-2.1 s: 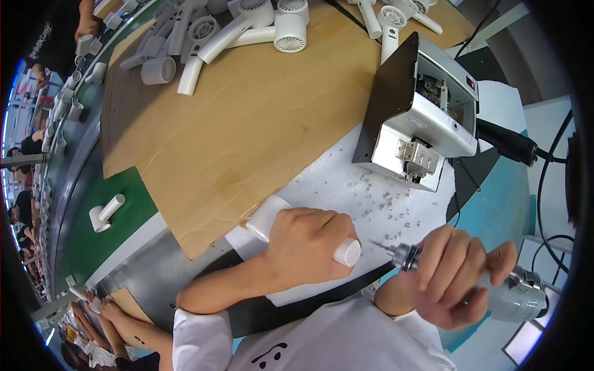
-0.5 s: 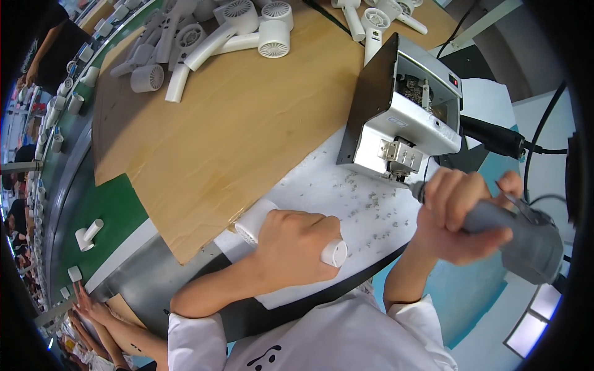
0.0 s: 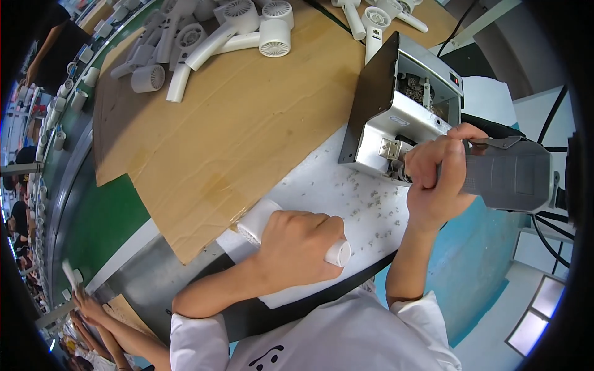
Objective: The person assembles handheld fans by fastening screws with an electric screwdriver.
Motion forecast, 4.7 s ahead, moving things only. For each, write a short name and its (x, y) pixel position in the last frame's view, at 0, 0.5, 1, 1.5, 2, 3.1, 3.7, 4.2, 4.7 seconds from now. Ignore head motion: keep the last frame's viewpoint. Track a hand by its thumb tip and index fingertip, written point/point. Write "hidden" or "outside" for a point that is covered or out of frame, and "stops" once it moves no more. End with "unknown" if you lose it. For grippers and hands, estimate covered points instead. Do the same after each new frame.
grey electric screwdriver: (483, 173) (467, 269) (472, 266) (474, 258) (474, 270) (466, 307) (456, 297) (487, 248) (473, 248)
white handheld fan: (290, 236) (289, 237) (306, 255) (300, 240) (306, 251) (290, 245) (289, 246) (107, 196) (95, 217)
left hand: (333, 243)/(329, 246) (332, 240)/(327, 245) (361, 261)/(360, 247) (356, 246)/(357, 243) (350, 252)/(359, 245) (337, 232)/(319, 249) (340, 237)/(324, 253) (138, 163)/(127, 161) (204, 12)/(200, 11)
right hand: (461, 141)/(466, 131) (498, 282)/(492, 255) (485, 283)/(481, 256) (502, 273)/(498, 247) (489, 292)/(487, 262) (462, 348)/(473, 304) (450, 334)/(450, 302) (493, 253)/(487, 230) (481, 257)/(476, 222)

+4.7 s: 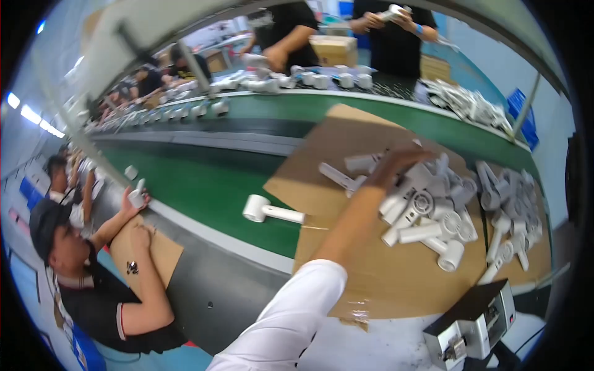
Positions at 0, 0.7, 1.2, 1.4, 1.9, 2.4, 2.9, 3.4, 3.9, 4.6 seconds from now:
grey electric screwdriver: outside outside hidden outside (486, 361) outside outside outside (480, 366) (481, 366)
white handheld fan: (343, 180) (329, 202) (310, 193) (322, 235) (380, 333) (375, 345) stops
left hand: (429, 163)/(423, 155) (339, 205)/(333, 199) (337, 178)/(329, 185) (341, 224)/(336, 216) outside/(390, 343) outside/(389, 357) outside/(387, 360) outside/(383, 360) stops

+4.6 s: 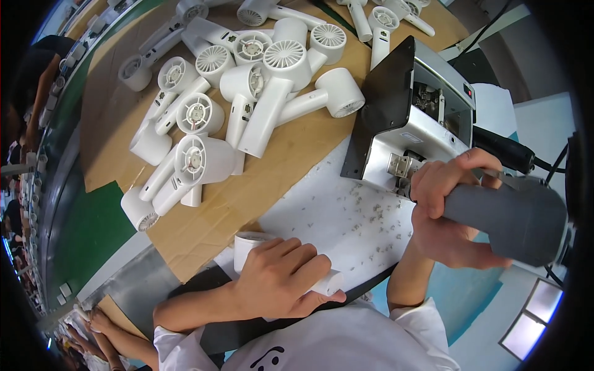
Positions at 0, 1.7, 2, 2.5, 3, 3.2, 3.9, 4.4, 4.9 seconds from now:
grey electric screwdriver: (487, 213) (506, 223) (494, 207) (482, 211) (487, 219) (487, 200) (461, 303) (462, 293) (490, 222)
white handheld fan: (280, 265) (119, 269) stops
white handheld fan: (190, 172) (190, 172) (183, 183) (220, 262) (255, 258) (259, 258) (267, 264) (270, 262) (261, 260)
left hand: (338, 291)/(315, 268) (150, 209)/(132, 190) (181, 204)/(166, 184) (254, 268)/(231, 230) (296, 281)/(294, 250) (305, 281)/(305, 254) (324, 277)/(320, 254) (333, 272)/(326, 253) (321, 269)/(309, 250)
right hand: (508, 276)/(470, 152) (526, 269)/(500, 174) (516, 260)/(471, 157) (515, 255)/(464, 163) (503, 281)/(475, 160) (511, 265)/(467, 148) (500, 320)/(469, 300) (500, 317)/(478, 289) (513, 277)/(484, 164)

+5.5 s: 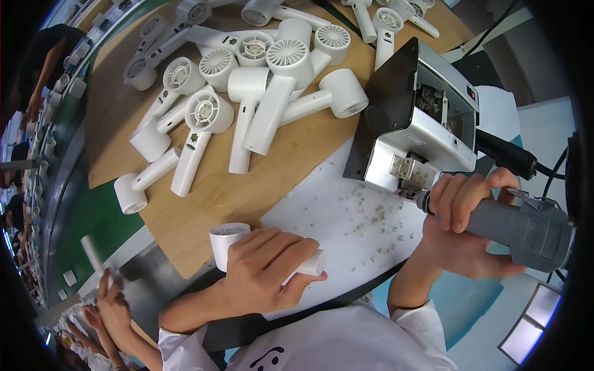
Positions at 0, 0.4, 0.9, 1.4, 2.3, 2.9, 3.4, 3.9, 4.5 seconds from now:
grey electric screwdriver: (492, 221) (489, 213) (488, 194) (455, 313) (503, 245) (490, 207) (456, 289) (449, 283) (449, 290)
white handheld fan: (260, 253) (261, 252) (267, 259) (270, 265) (274, 269) (276, 270) (277, 270) (275, 271) (280, 275)
left hand: (318, 269)/(311, 247) (319, 267)/(310, 247) (325, 273)/(316, 253) (325, 278)/(321, 257) (324, 283)/(321, 265) (330, 286)/(323, 267) (330, 281)/(325, 261) (327, 282)/(324, 262) (332, 288)/(328, 266)
right hand: (526, 274)/(496, 170) (514, 280)/(481, 155) (519, 258)/(469, 143) (488, 332)/(470, 306) (522, 296)/(513, 183) (512, 262)/(466, 143) (496, 295)/(472, 280) (486, 294)/(446, 285) (487, 293)/(447, 293)

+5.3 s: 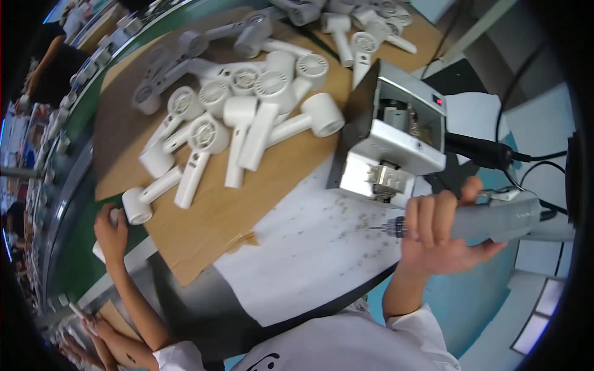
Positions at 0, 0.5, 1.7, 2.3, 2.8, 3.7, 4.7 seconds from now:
grey electric screwdriver: (464, 221) (476, 233) (457, 197) (433, 303) (425, 316) (422, 305) (462, 222)
white handheld fan: (148, 197) (154, 202) (254, 260) (264, 269) stops
left hand: (117, 212)/(114, 206) (177, 196)/(173, 172) (299, 279)/(296, 260) (311, 280)/(307, 265) (317, 284)/(312, 266) (314, 278)/(314, 265) (308, 281)/(308, 266)
right hand: (506, 243)/(472, 193) (498, 280)/(471, 186) (493, 245)/(444, 142) (487, 321)/(447, 299) (471, 337)/(440, 312) (468, 331)/(430, 298) (490, 275)/(451, 182)

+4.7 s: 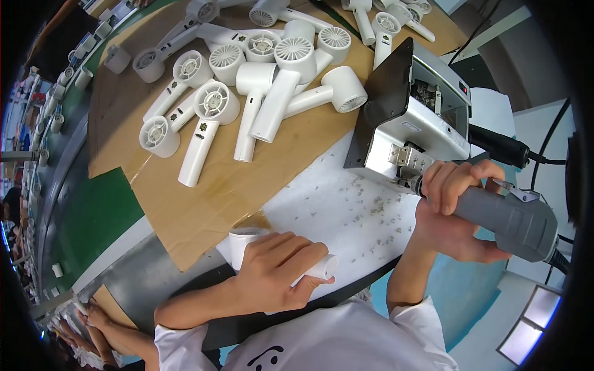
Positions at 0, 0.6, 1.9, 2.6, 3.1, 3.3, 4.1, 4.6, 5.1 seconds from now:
grey electric screwdriver: (487, 211) (488, 208) (473, 237) (469, 249) (466, 259) (465, 268) (474, 288) (471, 296) (466, 300)
white handheld fan: (277, 257) (278, 258) (290, 265) (295, 268) stops
left hand: (320, 269)/(321, 254) (319, 271)/(322, 256) (333, 275)/(337, 257) (344, 276)/(344, 265) (343, 275)/(340, 264) (344, 274)/(341, 266) (343, 290)/(341, 264) stops
right hand: (508, 268)/(480, 169) (509, 273)/(480, 165) (524, 230)/(483, 215) (520, 246)/(473, 234) (517, 269)/(458, 246) (521, 279)/(466, 250) (518, 307)/(487, 283) (516, 319)/(477, 297) (507, 328)/(475, 303)

